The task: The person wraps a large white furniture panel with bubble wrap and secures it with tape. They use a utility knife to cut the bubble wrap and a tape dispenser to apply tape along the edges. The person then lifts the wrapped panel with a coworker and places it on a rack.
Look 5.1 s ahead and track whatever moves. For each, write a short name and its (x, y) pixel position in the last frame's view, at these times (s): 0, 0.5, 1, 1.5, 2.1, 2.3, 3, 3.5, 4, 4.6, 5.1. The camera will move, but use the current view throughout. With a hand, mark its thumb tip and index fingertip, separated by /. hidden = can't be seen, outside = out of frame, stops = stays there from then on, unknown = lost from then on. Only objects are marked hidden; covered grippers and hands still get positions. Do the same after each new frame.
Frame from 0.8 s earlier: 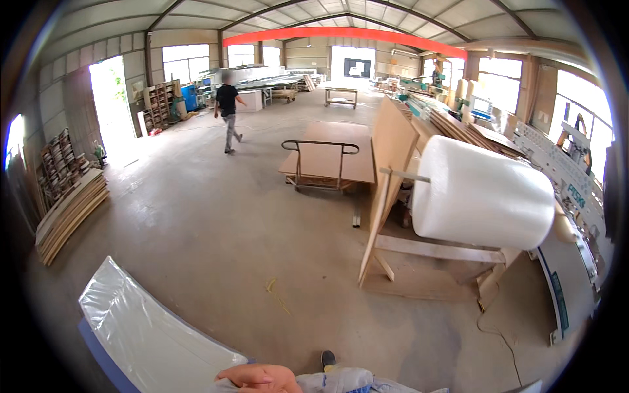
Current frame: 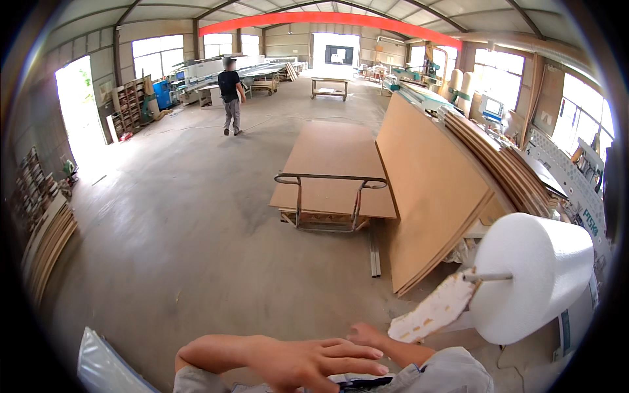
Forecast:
left hand: outside (230, 164)/(237, 160) (217, 142)/(219, 143) (211, 172)/(209, 174) (235, 120)/(235, 123) (245, 105)/(245, 106) (251, 111)/(251, 112) (262, 100)/(261, 101) (265, 95)/(264, 96) (274, 91)/(274, 91) (279, 83)/(279, 84)
right hand: (347, 338)/(351, 328) (268, 211)/(274, 210) (267, 169)/(273, 170) (249, 135)/(252, 136) (272, 141)/(275, 143) (271, 128)/(274, 130) (279, 108)/(280, 108) (285, 98)/(287, 99) (287, 94)/(288, 95) (293, 84)/(295, 86) (293, 90)/(293, 91)

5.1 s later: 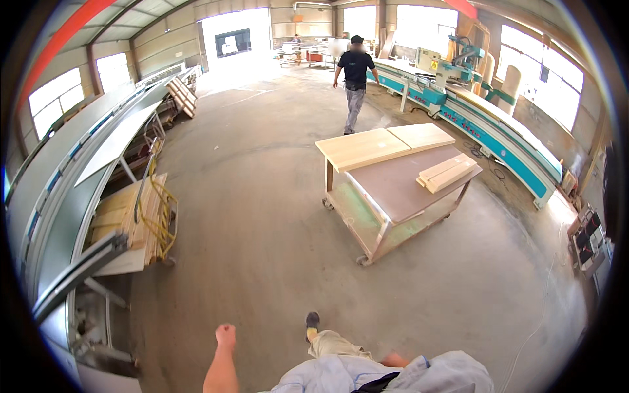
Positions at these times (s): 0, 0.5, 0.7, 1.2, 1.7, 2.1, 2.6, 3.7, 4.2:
left hand: (233, 328)/(233, 328) (239, 273)/(237, 275) (234, 235)/(231, 237) (233, 136)/(233, 138) (228, 171)/(228, 173) (216, 109)/(216, 112) (213, 153)/(214, 156) (107, 169)/(108, 174) (107, 173)/(109, 181)
right hand: (378, 366)/(381, 366) (299, 213)/(304, 216) (291, 185)/(296, 188) (295, 176)/(299, 179) (280, 120)/(281, 121) (254, 127)/(256, 127) (220, 117)/(222, 118) (162, 135)/(164, 136) (165, 140)/(167, 141)

